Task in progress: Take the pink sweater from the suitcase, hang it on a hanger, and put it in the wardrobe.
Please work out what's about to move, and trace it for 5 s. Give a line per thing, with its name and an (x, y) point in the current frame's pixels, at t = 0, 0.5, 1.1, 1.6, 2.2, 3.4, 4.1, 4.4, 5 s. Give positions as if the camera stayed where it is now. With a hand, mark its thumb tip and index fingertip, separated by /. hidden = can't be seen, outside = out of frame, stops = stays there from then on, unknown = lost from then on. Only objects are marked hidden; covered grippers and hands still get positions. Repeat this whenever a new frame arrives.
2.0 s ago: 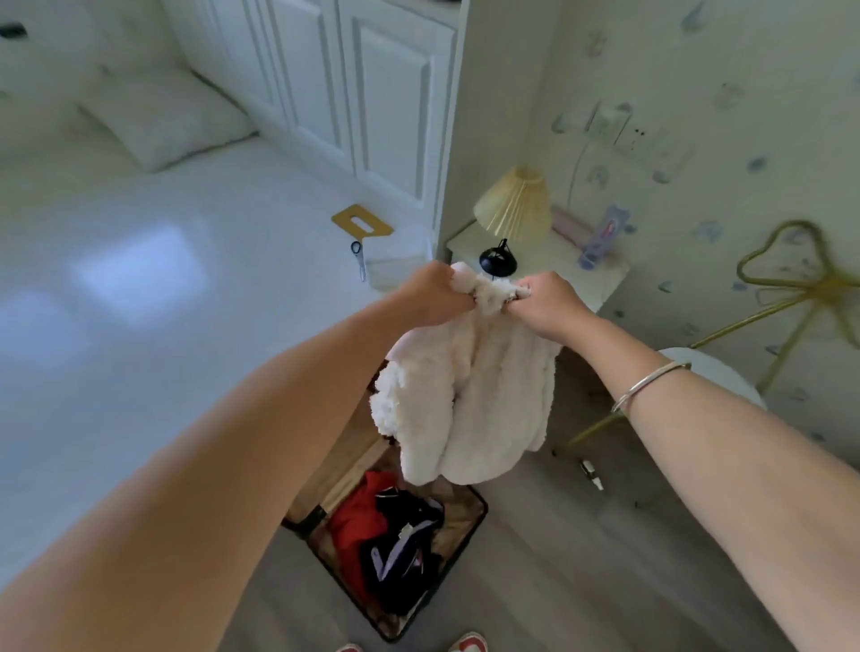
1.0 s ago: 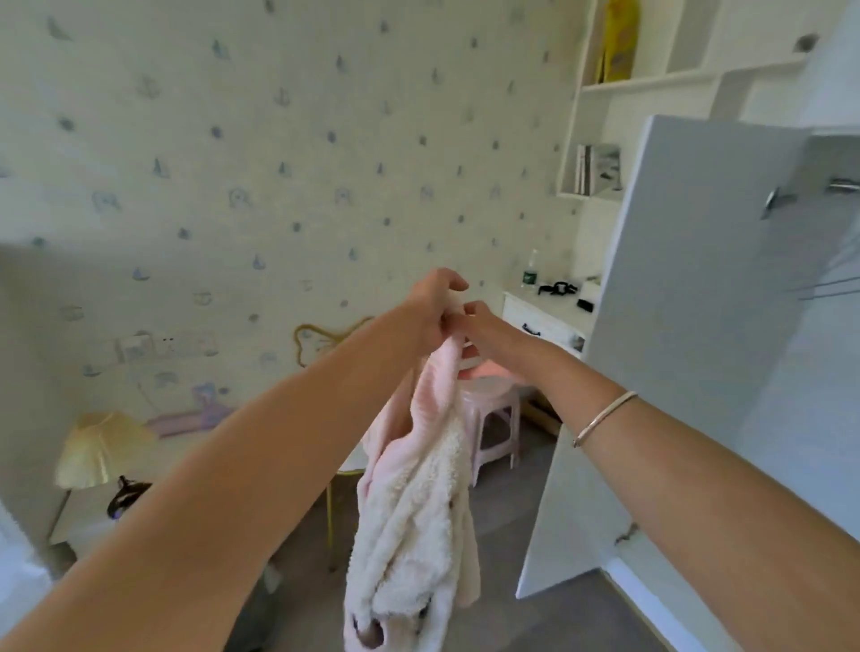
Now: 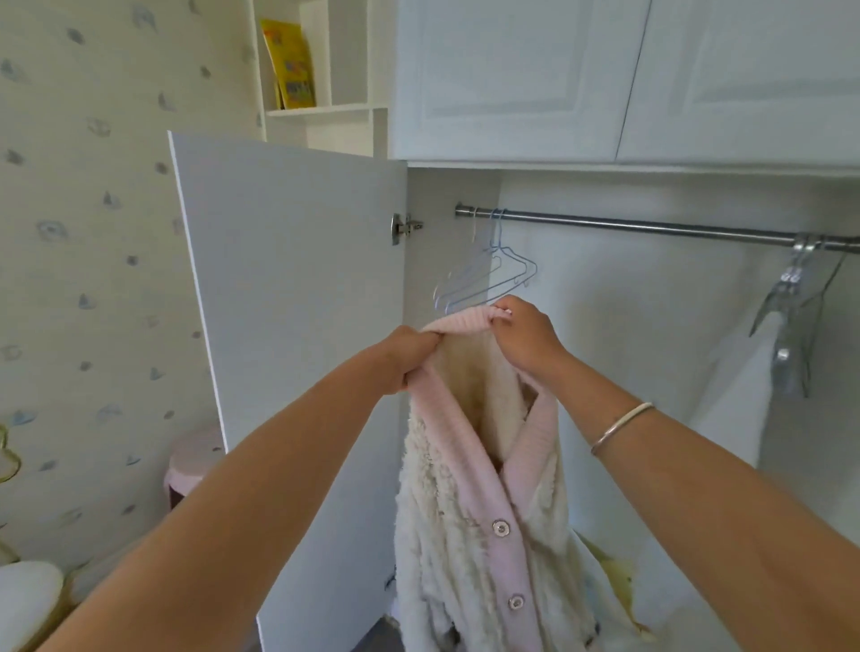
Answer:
fluffy white and pink sweater: (486, 511) (434, 417) (424, 386) (427, 383) (436, 383) (539, 491) (469, 461) (454, 430) (472, 427)
light blue wire hanger: (497, 278) (497, 278) (492, 270) (486, 270) (535, 262) (605, 373) (677, 403) (630, 388) (553, 385)
left hand: (442, 339)/(441, 350) (479, 303)/(479, 314) (456, 307)/(448, 315) (462, 309)/(455, 318) (477, 289)/(474, 301) (599, 316)/(579, 335) (492, 323)/(490, 326) (496, 316)/(492, 320) (535, 310)/(541, 314)
right hand: (502, 318)/(494, 323) (492, 304)/(488, 312) (457, 290)/(467, 289) (458, 280)/(457, 274) (514, 283)/(507, 276) (618, 320)/(616, 344) (689, 344)/(689, 360) (640, 335)/(640, 348) (549, 344)/(539, 346)

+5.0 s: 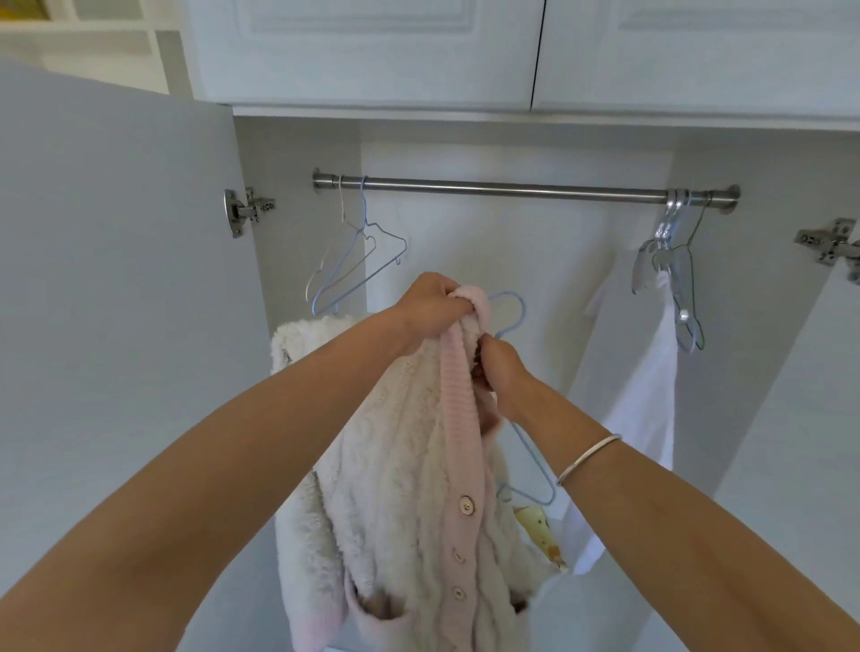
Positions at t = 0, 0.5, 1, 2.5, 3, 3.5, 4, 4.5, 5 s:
fluffy white and pink sweater: (410, 484) (404, 489) (415, 470) (463, 469) (491, 445) (483, 458) (482, 458) (495, 460) (493, 472)
light blue wire hanger: (484, 390) (530, 411) (466, 374) (408, 342) (421, 334) (450, 320) (477, 328) (509, 320) (503, 342)
left hand: (463, 311)/(472, 315) (426, 312)/(380, 329) (490, 330)/(446, 311) (423, 295)/(398, 314) (446, 297)/(418, 313) (470, 278)/(468, 303) (455, 296)/(442, 302) (419, 320)/(427, 302) (478, 299)/(497, 276)
right hand: (480, 347)/(472, 356) (531, 344)/(518, 354) (482, 302)/(477, 315) (591, 372)/(584, 376) (632, 297)/(625, 306) (501, 296)/(496, 292) (512, 299)/(559, 328) (558, 290)/(591, 331) (521, 323)/(533, 336)

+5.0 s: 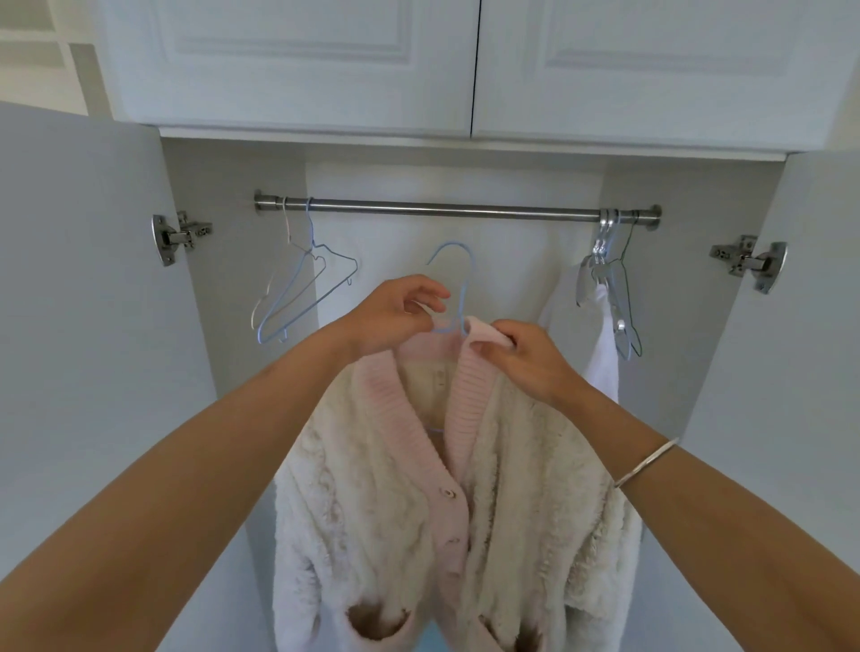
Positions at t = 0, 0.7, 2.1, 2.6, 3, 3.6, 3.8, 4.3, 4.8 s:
fluffy white and pink sweater: (454, 497) (453, 486) (484, 479) (511, 442) (520, 394) (554, 396) (561, 396) (566, 404) (573, 389)
light blue wire hanger: (457, 363) (438, 358) (464, 347) (522, 291) (534, 251) (564, 266) (580, 266) stops
left hand: (431, 322)/(448, 298) (421, 306)/(417, 330) (424, 313)/(426, 308) (546, 314)/(543, 299) (558, 286)/(554, 257) (584, 295)/(587, 268) (593, 301)/(604, 272) (571, 303)/(583, 292) (370, 404)/(372, 409)
right hand: (474, 343)/(486, 355) (454, 334)/(457, 342) (534, 348)/(561, 369) (539, 317)/(524, 312) (546, 270)/(531, 267) (576, 280)/(569, 271) (594, 284)/(601, 268) (580, 289)/(570, 282) (417, 419)/(416, 428)

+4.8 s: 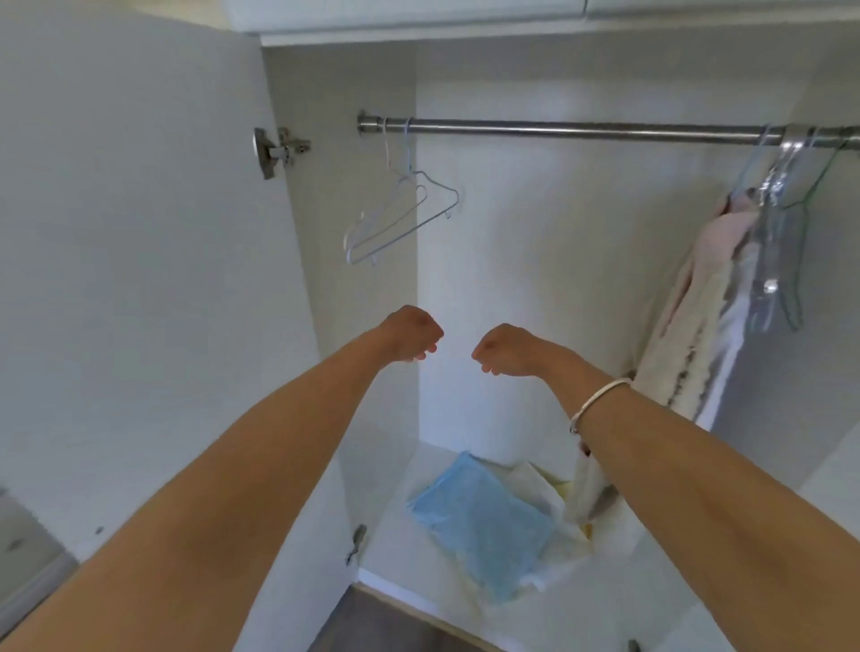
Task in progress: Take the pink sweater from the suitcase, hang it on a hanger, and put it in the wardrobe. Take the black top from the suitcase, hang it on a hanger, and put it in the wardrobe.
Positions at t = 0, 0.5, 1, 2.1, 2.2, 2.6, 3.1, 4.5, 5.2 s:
black polo top: hidden hidden outside outside outside outside outside hidden (315, 542)
left hand: (435, 332)/(439, 338) outside unknown
right hand: (483, 357)/(482, 366) (131, 641)/(147, 649) unknown

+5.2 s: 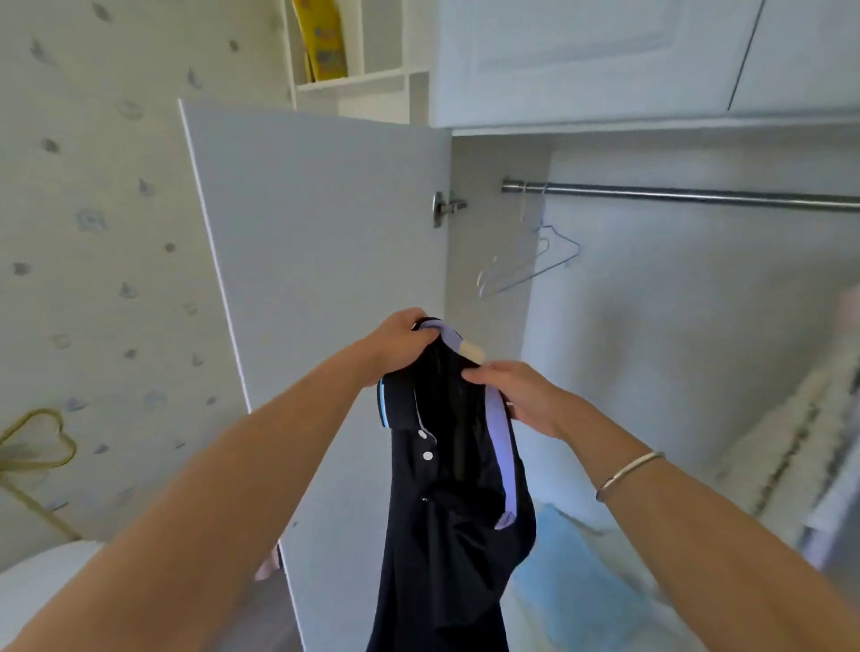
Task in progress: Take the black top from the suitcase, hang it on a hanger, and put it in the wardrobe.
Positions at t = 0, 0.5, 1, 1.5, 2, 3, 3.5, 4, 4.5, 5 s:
black polo top: (450, 504) (480, 383) (455, 349) (465, 361) (513, 360) (539, 389) (495, 367) (556, 362) (562, 353) (547, 366)
light blue wire hanger: (537, 258) (537, 258) (529, 253) (540, 246) (610, 270) (675, 345) (636, 345) (612, 340) (625, 331) (585, 329)
left hand: (431, 329)/(438, 337) (486, 290)/(488, 297) (478, 299)/(480, 301) (483, 288)/(491, 289) (522, 275)/(536, 269) (539, 289)/(541, 297) (555, 288)/(551, 297) (568, 268)/(569, 268) (574, 275)/(558, 276) (606, 287)/(582, 291)
right hand: (465, 373)/(461, 384) (509, 316)/(517, 311) (500, 268)/(499, 270) (517, 255)/(521, 246) (648, 280)/(641, 306) (681, 296)/(681, 321) (649, 304)/(656, 321) (639, 295)/(621, 309) (652, 281)/(651, 299) (635, 281)/(611, 290)

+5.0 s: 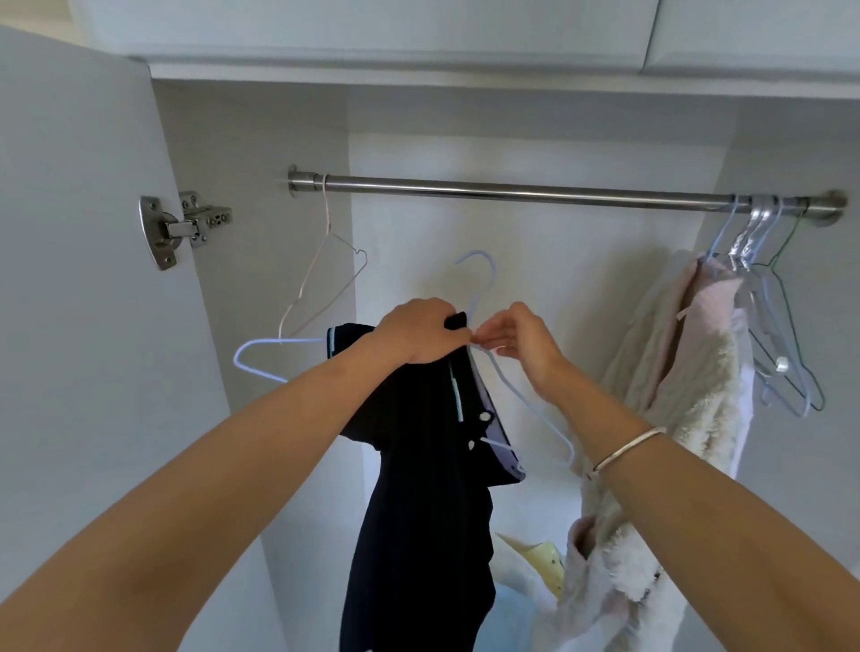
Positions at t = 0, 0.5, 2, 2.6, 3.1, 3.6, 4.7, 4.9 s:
black polo top: (423, 477) (402, 460) (470, 473) (479, 468) (478, 467) (489, 454) (516, 461) (507, 448)
light blue wire hanger: (450, 383) (439, 340) (432, 372) (446, 364) (444, 371) (481, 349) (525, 327) (524, 321)
left hand: (474, 329)/(444, 339) (455, 279)/(420, 291) (439, 317)/(435, 329) (454, 315)/(451, 327) (462, 321)/(454, 332) (487, 298)/(483, 304) (455, 322)/(457, 301) (472, 285)/(465, 290)
right hand: (506, 315)/(483, 334) (512, 439)/(517, 446) (598, 376)/(598, 372) (615, 381)/(618, 382) (618, 353)/(612, 362) (535, 325)/(533, 319) (581, 304)/(582, 318) (578, 315)/(586, 325)

